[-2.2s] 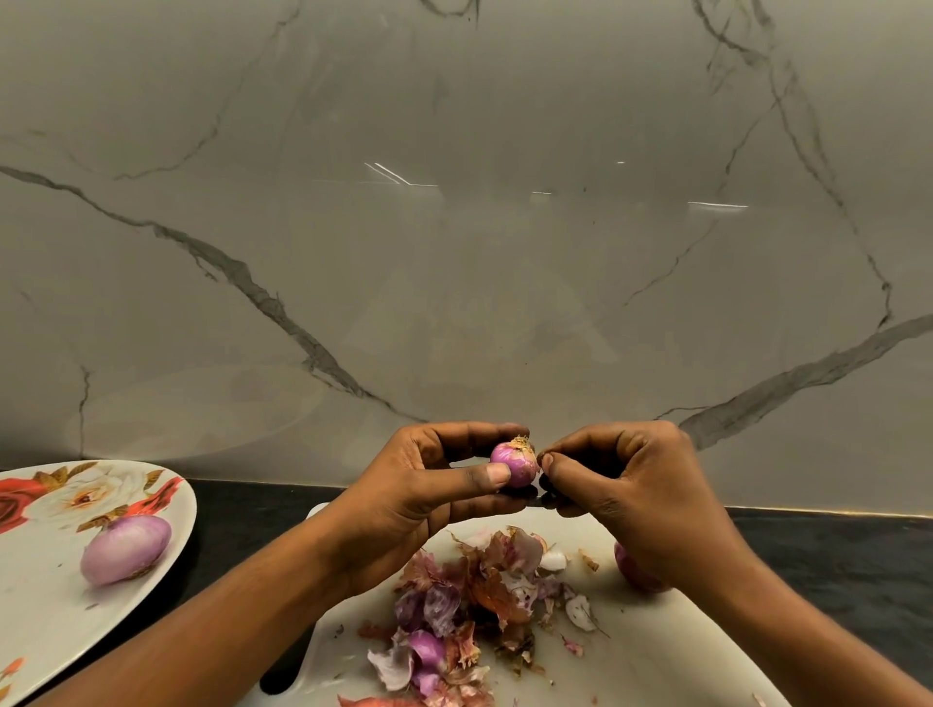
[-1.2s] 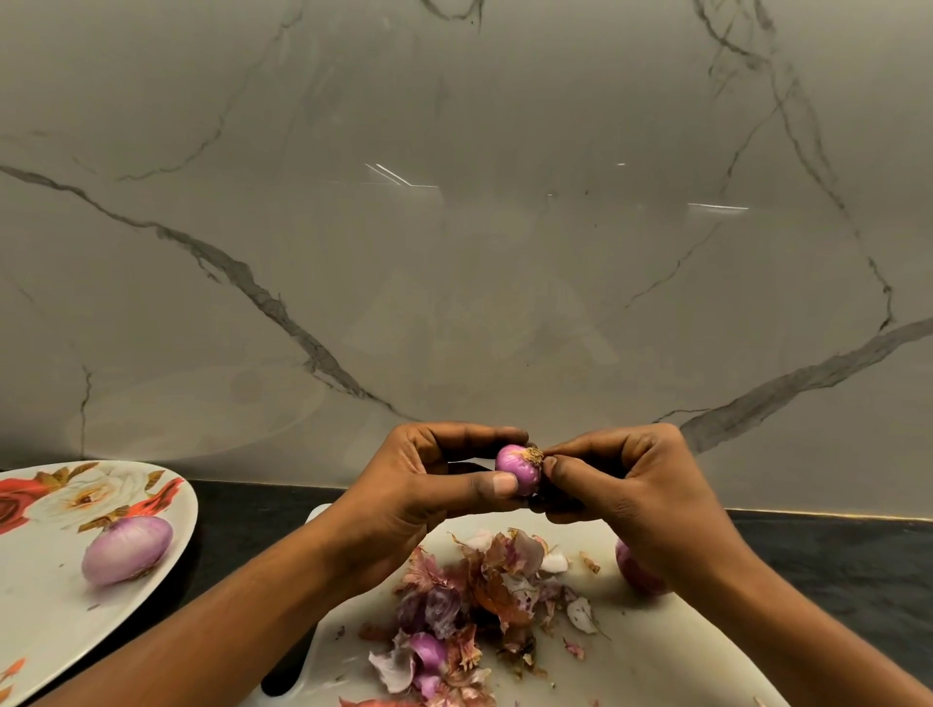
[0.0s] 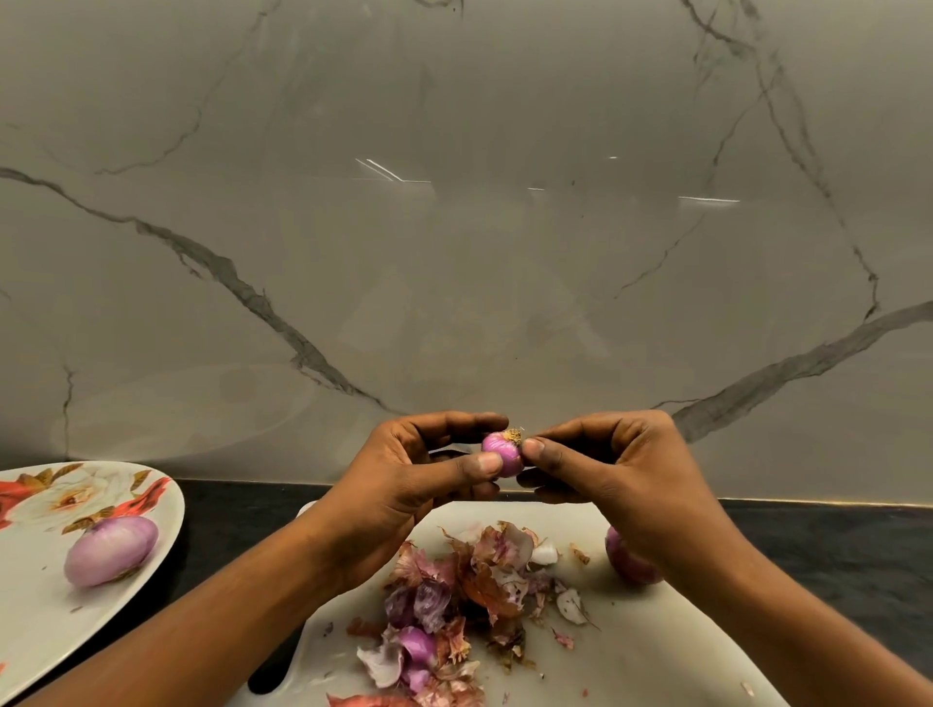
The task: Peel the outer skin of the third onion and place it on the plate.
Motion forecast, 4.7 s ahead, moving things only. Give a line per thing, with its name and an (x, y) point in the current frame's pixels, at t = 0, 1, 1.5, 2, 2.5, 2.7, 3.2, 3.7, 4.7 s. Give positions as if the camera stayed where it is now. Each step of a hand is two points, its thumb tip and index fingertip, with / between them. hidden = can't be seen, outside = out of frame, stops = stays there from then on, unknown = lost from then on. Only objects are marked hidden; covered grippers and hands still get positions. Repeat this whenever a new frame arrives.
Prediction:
small knife with a dark handle: (532, 475) (533, 478) hidden hidden hidden (471, 451) hidden hidden hidden
left hand: (495, 469)/(507, 426) (494, 469)/(509, 434) (489, 465)/(491, 425) (487, 455)/(496, 424) (490, 467)/(498, 426) (493, 476)/(501, 431) (481, 446)/(504, 425) (487, 460)/(494, 425) (501, 454)/(504, 444)
right hand: (538, 458)/(527, 443) (543, 465)/(524, 448) (528, 468)/(526, 455) (539, 458)/(535, 457) (534, 459)/(529, 448) (535, 462)/(527, 451) (544, 457)/(542, 453) (526, 472)/(524, 458) (531, 476)/(516, 459)

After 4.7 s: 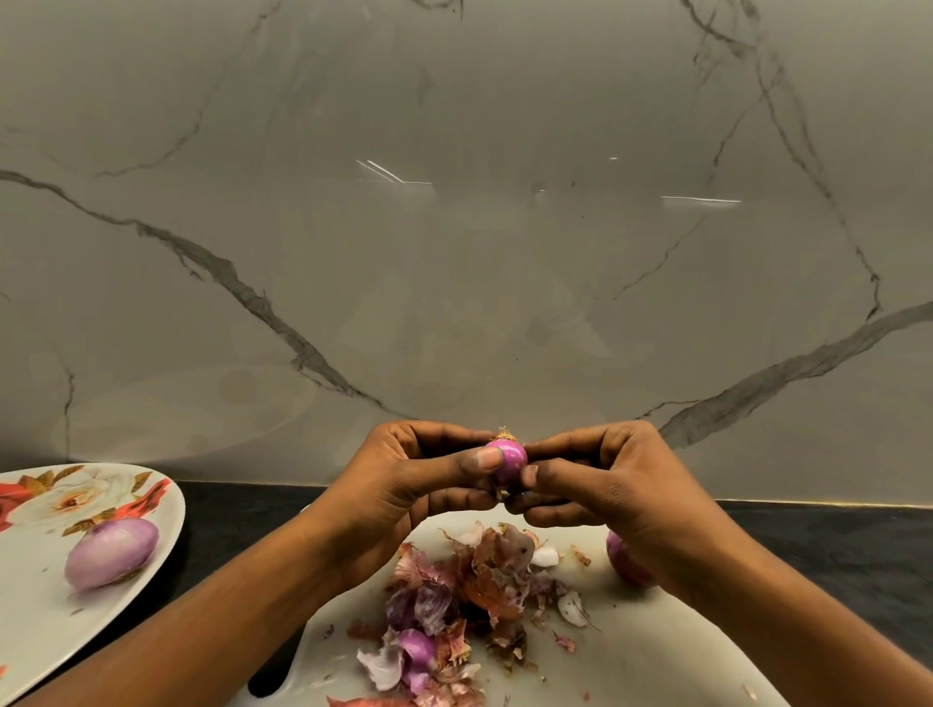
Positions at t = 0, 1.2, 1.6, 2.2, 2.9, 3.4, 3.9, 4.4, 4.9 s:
small purple onion: (506, 459) (507, 475) (508, 476) (509, 479) (498, 455) (494, 457) (499, 460) (502, 463) (503, 472)
small knife with a dark handle: hidden hidden hidden hidden (536, 470) (541, 455) (508, 457) (474, 460) (476, 468)
left hand: (501, 456)/(504, 446) (495, 476)/(501, 464) (496, 475)/(501, 464) (503, 480)/(501, 464) (476, 451)/(500, 439) (488, 469)/(504, 440) (494, 487)/(501, 437) (499, 494)/(507, 442) (500, 504)/(513, 452)
right hand: (531, 478)/(517, 460) (528, 469)/(513, 470) (533, 471)/(516, 471) (529, 473)/(515, 471) (551, 456)/(531, 448) (523, 477)/(517, 449) (529, 465)/(521, 438) (527, 478)/(522, 460) (524, 485)/(523, 471)

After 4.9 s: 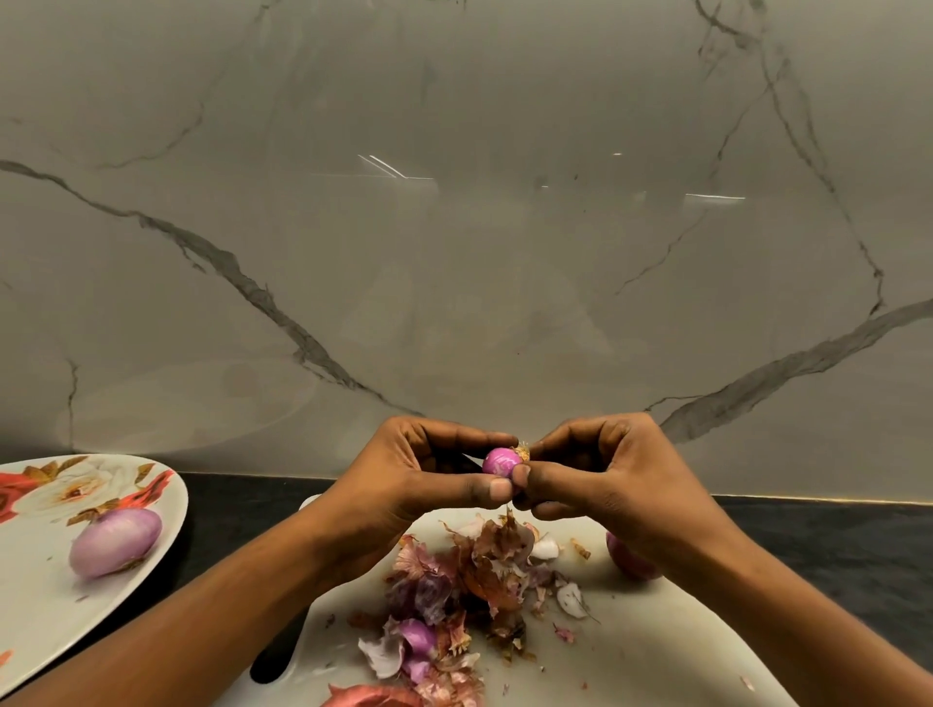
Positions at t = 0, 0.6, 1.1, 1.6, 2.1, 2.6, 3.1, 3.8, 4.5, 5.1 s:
small purple onion: (503, 465) (503, 471) (505, 476) (508, 482) (501, 464) (506, 461) (506, 462) (503, 458) (497, 441) (499, 438)
small knife with a dark handle: (477, 461) (477, 467) (475, 464) (474, 460) (472, 457) (477, 455) (477, 458) (530, 484) hidden hidden
left hand: (500, 496)/(513, 445) (501, 503)/(518, 452) (496, 507)/(512, 454) (500, 513)/(516, 460) (490, 491)/(507, 438) (490, 491)/(507, 436) (492, 488)/(507, 435) (499, 491)/(503, 432) (482, 450)/(505, 414) (489, 466)/(492, 414)
right hand: (524, 478)/(523, 464) (522, 486)/(525, 472) (520, 498)/(527, 479) (528, 503)/(529, 483) (530, 467)/(519, 461) (540, 463)/(532, 459) (532, 459)/(529, 454) (532, 463)/(524, 453) (546, 454)/(542, 452) (524, 468)/(528, 444)

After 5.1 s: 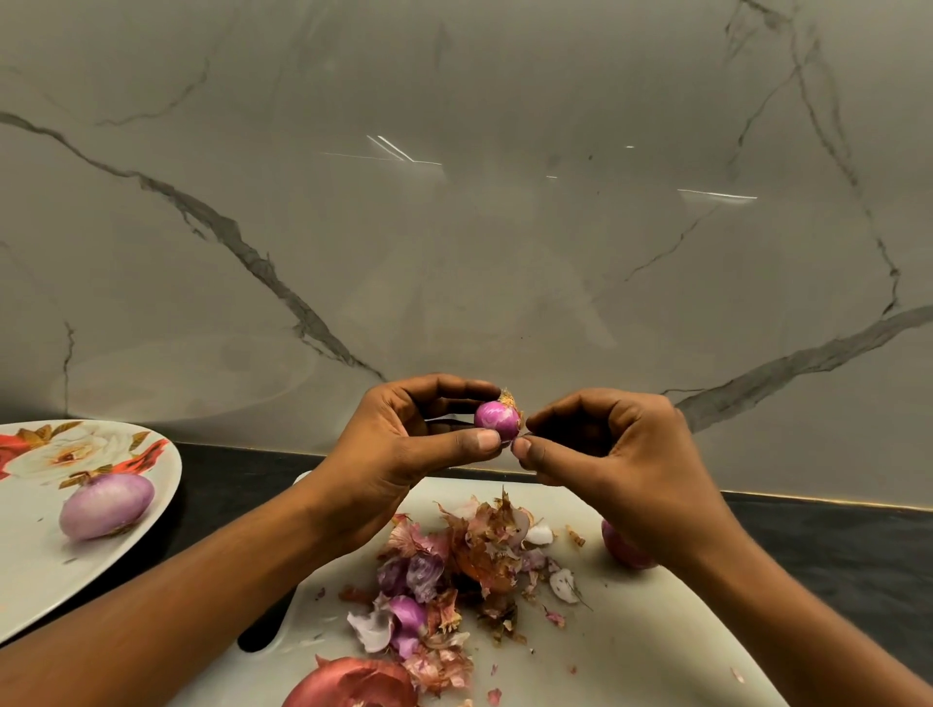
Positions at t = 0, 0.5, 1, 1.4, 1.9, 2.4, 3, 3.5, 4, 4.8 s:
small knife with a dark handle: hidden hidden (545, 421) (543, 424) (541, 428) (538, 432) (526, 434) hidden hidden hidden
left hand: (486, 447)/(492, 396) (494, 459)/(497, 407) (483, 433)/(497, 401) (485, 428)/(498, 401) (478, 429)/(495, 405) (488, 439)/(494, 420) (480, 418)/(493, 401) (484, 426)/(496, 407) stops
right hand: (522, 451)/(528, 427) (536, 444)/(533, 445) (532, 441)/(525, 395) (528, 448)/(518, 424) (524, 457)/(514, 434) (519, 464)/(513, 422) (516, 457)/(514, 411) (534, 436)/(524, 417) (532, 442)/(525, 427) (531, 443)/(523, 434)

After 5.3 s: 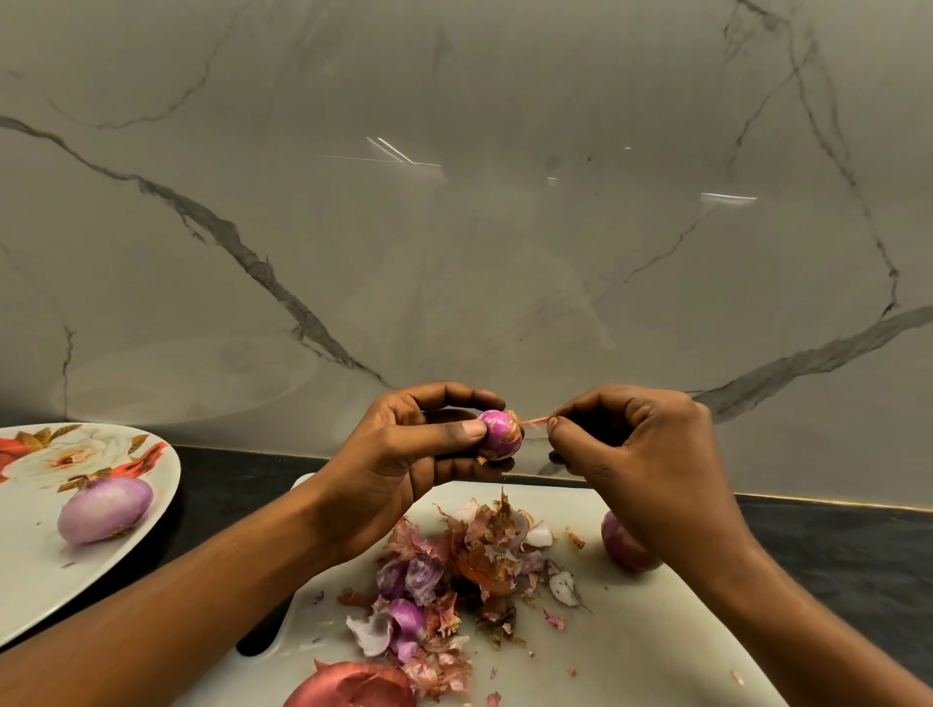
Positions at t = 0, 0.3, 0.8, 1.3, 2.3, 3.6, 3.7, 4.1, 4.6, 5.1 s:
left hand: (481, 432)/(503, 411) (493, 428)/(499, 403) (494, 446)/(495, 407) (496, 448)/(507, 414) (501, 453)/(500, 416) (502, 458)/(512, 427) (501, 451)/(508, 423) (498, 447)/(500, 408) (490, 441)/(504, 408) (482, 420)/(494, 404)
right hand: (558, 426)/(552, 421) (534, 448)/(528, 427) (525, 453)/(521, 437) (543, 438)/(538, 443) (532, 450)/(527, 455) (532, 444)/(521, 431) (536, 435)/(525, 429) (532, 441)/(523, 428) (533, 430)/(526, 438) (513, 454)/(509, 421)

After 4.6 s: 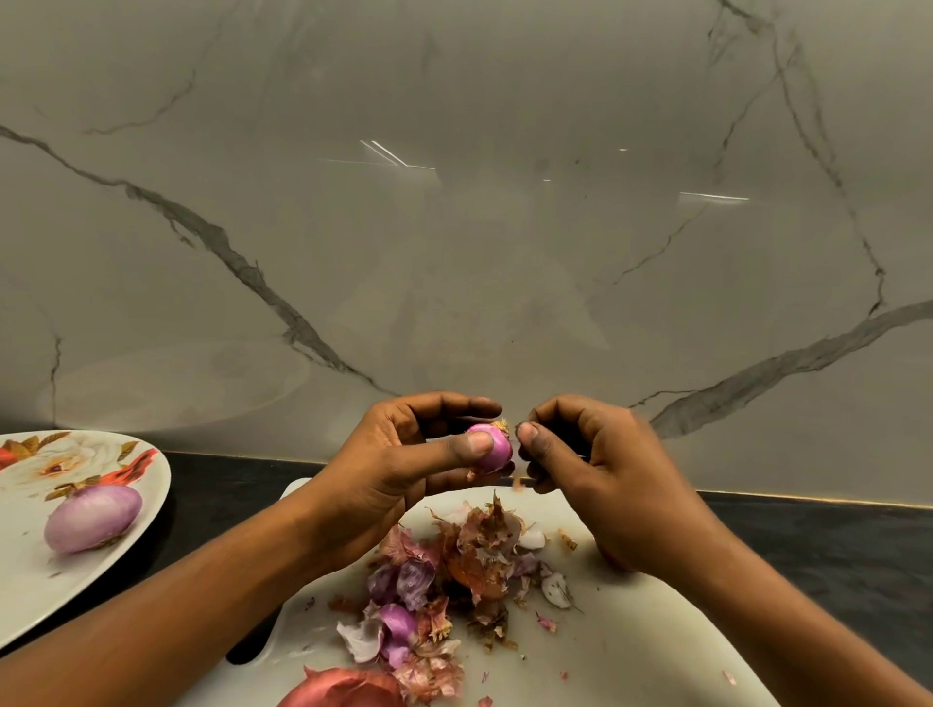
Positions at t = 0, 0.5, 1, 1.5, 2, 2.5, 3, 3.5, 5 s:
left hand: (481, 444)/(495, 411) (472, 423)/(485, 407) (483, 442)/(493, 417) (477, 441)/(492, 417) (487, 446)/(484, 414) (479, 438)/(491, 417) (490, 451)/(483, 422) (503, 453)/(495, 421) (470, 428)/(499, 418)
right hand: (524, 432)/(517, 440) (504, 457)/(500, 423) (524, 460)/(512, 433) (520, 473)/(510, 435) (514, 463)/(507, 457) (537, 442)/(533, 440) (513, 458)/(506, 449) (544, 442)/(538, 449) (529, 434)/(519, 438)

